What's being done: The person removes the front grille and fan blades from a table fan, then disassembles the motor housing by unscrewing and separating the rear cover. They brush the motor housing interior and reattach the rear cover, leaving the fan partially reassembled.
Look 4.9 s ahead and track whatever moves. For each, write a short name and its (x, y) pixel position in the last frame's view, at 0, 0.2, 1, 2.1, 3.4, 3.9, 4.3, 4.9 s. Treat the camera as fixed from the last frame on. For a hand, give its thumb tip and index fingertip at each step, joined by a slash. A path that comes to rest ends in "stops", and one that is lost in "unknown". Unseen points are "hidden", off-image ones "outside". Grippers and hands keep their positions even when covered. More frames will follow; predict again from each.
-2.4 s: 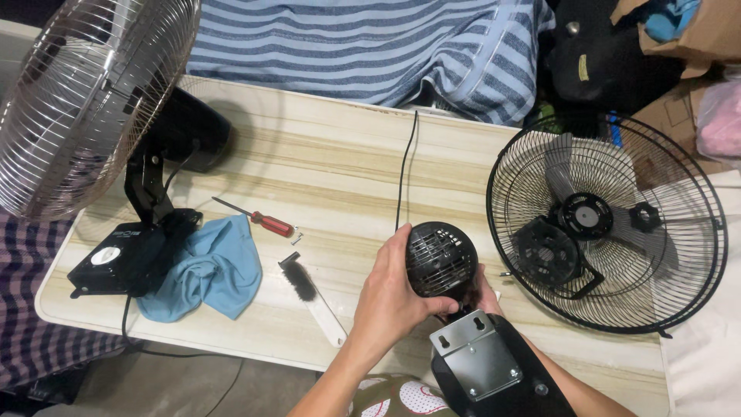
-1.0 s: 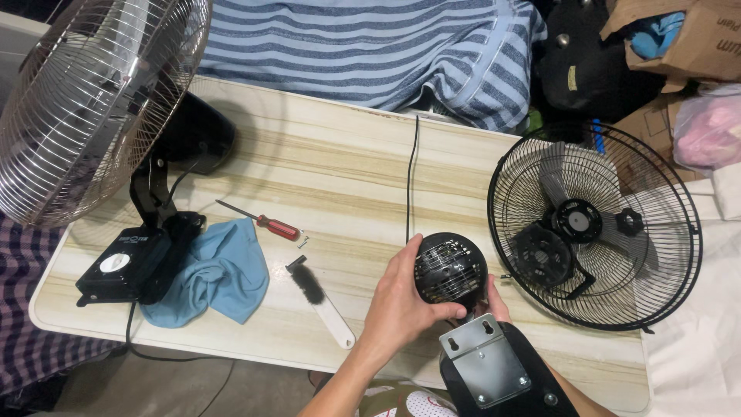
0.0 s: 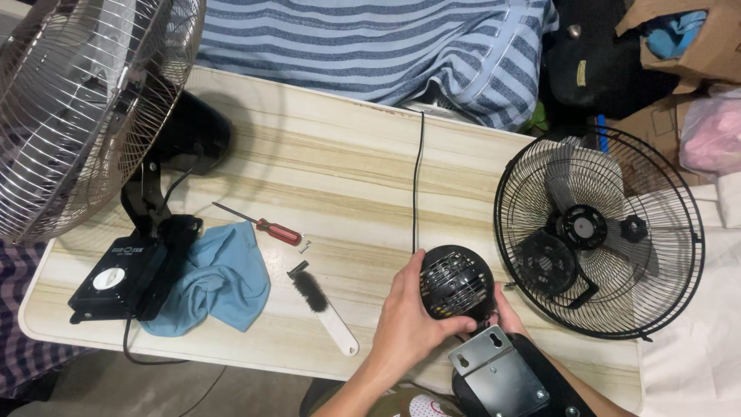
left hand: (472, 328)/(416, 250) (472, 326)/(415, 251) (467, 323)/(415, 246) (460, 316)/(419, 248) (458, 321)/(415, 246) (456, 321)/(419, 248) (447, 313)/(407, 250) (305, 256)/(298, 254)

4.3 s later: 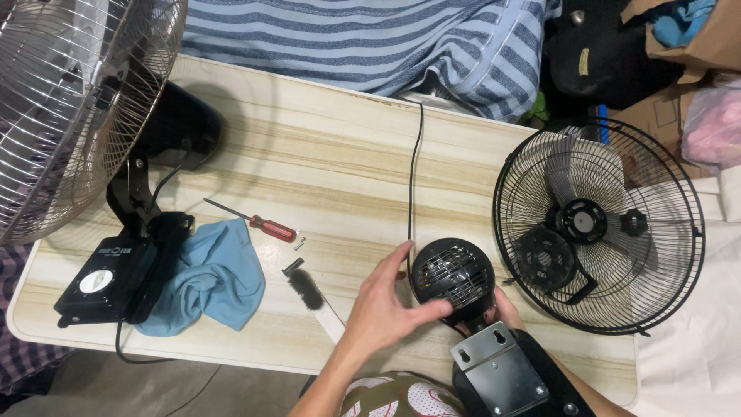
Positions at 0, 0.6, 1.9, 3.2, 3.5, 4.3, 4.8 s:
red-handled screwdriver: (257, 222) (257, 222) (257, 222) hidden (380, 242) (443, 272) (457, 281)
left hand: (445, 312)/(404, 245) (299, 249)/(292, 247) (452, 289)/(455, 281) (318, 222)/(312, 200) (377, 244)/(355, 213) (448, 284)/(428, 244) (468, 300)/(464, 265)

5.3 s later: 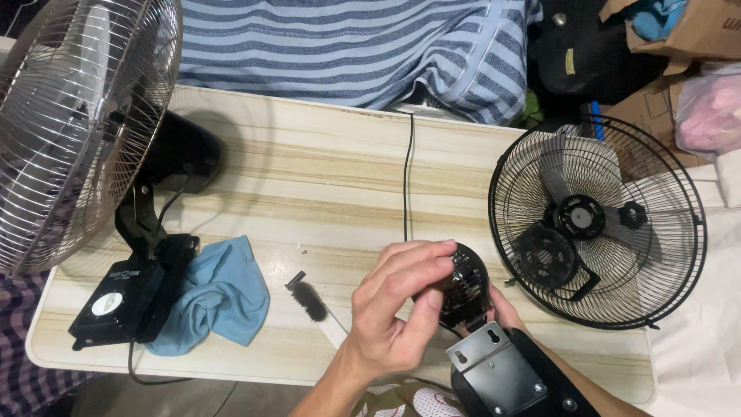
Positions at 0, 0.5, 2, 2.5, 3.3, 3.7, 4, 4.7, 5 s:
black fan base with motor: (498, 363) (497, 364) (498, 365) (491, 362) (482, 378) (481, 376) (480, 369) (479, 349) (469, 344)
black vented rear motor cover: (462, 281) (465, 279) (456, 283) (445, 269) (453, 281) (449, 272) (445, 265) (438, 253) (437, 244)
red-handled screwdriver: (438, 284) (436, 289) (431, 308) (387, 353) (404, 414) outside outside (382, 331) (360, 330)
left hand: (444, 301)/(441, 269) (446, 293)/(442, 268) (428, 305)/(424, 274) (410, 329)/(383, 323) (424, 361)/(410, 323) (448, 356)/(419, 342) (452, 348)/(429, 330) (373, 328)/(359, 311) (343, 340)/(360, 322)
right hand: (485, 280)/(456, 283) (484, 281)/(455, 283) (485, 285)/(455, 290) (484, 275)/(454, 281) (473, 285)/(443, 280) (473, 280)/(442, 276) (475, 277)/(443, 272) (485, 256)/(462, 265) (473, 257)/(464, 265)

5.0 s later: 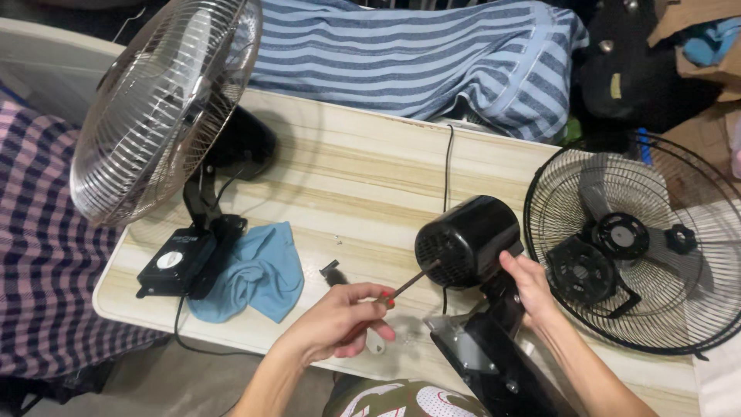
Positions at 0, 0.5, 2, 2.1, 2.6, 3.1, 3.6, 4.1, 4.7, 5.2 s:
black fan base with motor: (496, 342) (482, 343) (469, 344) (468, 344) (466, 344) (469, 341) (479, 341) (470, 337) (469, 339) (480, 339)
black vented rear motor cover: (468, 242) (459, 253) (441, 263) (438, 266) (437, 265) (442, 260) (446, 246) (447, 245) (456, 242) (454, 244)
red-handled screwdriver: (391, 297) (376, 314) (377, 322) (377, 322) (375, 320) (295, 270) (295, 265) (290, 284) stops
left hand: (375, 310)/(391, 299) (373, 325)/(385, 314) (372, 330)/(377, 315) (368, 334)/(377, 323) (372, 338)/(375, 310) (293, 301)/(287, 273) (300, 289)/(286, 260) (365, 277)/(346, 248) (399, 238)/(437, 242) (414, 243)/(442, 235)
right hand: (503, 256)/(494, 264) (490, 274)/(486, 273) (474, 278)/(470, 275) (472, 280)/(469, 273) (473, 279)/(469, 273) (473, 271)/(475, 259) (450, 273)/(480, 237) (444, 282)/(493, 246) (456, 297)/(504, 261) (579, 279)/(598, 267)

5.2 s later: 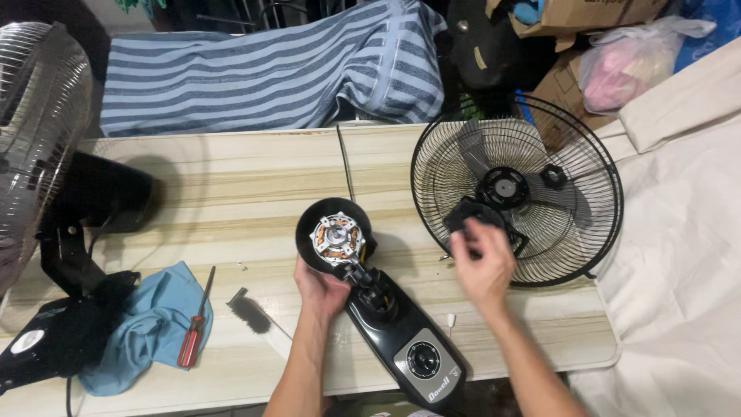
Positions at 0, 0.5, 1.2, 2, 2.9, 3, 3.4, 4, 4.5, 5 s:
black fan base with motor: (394, 319) (396, 321) (379, 328) stops
black vented rear motor cover: (332, 234) (335, 231) (317, 249) (317, 249) hidden hidden hidden hidden hidden hidden
black front motor plate with handle: (478, 226) (476, 217) (371, 183) (353, 221) (345, 230) (343, 230) (342, 229) (341, 229) (339, 232) (333, 229)
left hand: (305, 243)/(333, 229) (293, 250)/(307, 247) (277, 226)/(270, 200) (309, 245)/(304, 214) (308, 255)/(316, 277) (309, 258)/(316, 281) (311, 257)/(311, 278) (305, 251)/(297, 259) (350, 286)/(302, 208) (351, 269)/(308, 203)
right hand: (456, 237)/(471, 221) (518, 222)/(530, 210) (421, 186)/(427, 177) (384, 180)/(387, 153) (367, 215)/(365, 202) (364, 217)/(363, 203) (360, 213)/(361, 199) (358, 215)/(361, 204) (359, 270)/(362, 221) (346, 285)/(367, 242)

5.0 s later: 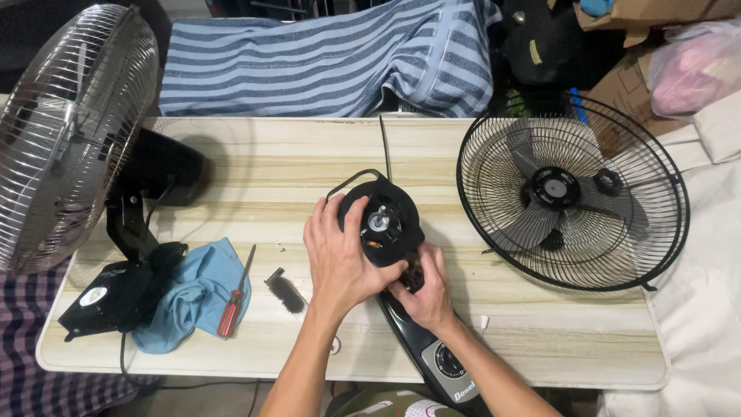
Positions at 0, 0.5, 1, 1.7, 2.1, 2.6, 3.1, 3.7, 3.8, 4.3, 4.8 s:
left hand: (399, 262)/(363, 194) (396, 265)/(365, 196) (404, 265)/(371, 201) (399, 266)/(367, 203) (395, 268)/(366, 205) (383, 269)/(365, 206) (384, 281)/(339, 221) (390, 274)/(343, 209) (390, 275)/(342, 209) (397, 277)/(337, 214) (371, 267)/(338, 236)
right hand: (390, 279)/(414, 237) (388, 280)/(416, 230) (391, 280)/(414, 234) (404, 201)/(383, 189) (394, 204)/(384, 200) (390, 230)/(388, 183) (372, 255)/(392, 181) (383, 268)/(395, 176) (385, 268)/(399, 176) (386, 271)/(400, 174) (381, 272)/(395, 179)

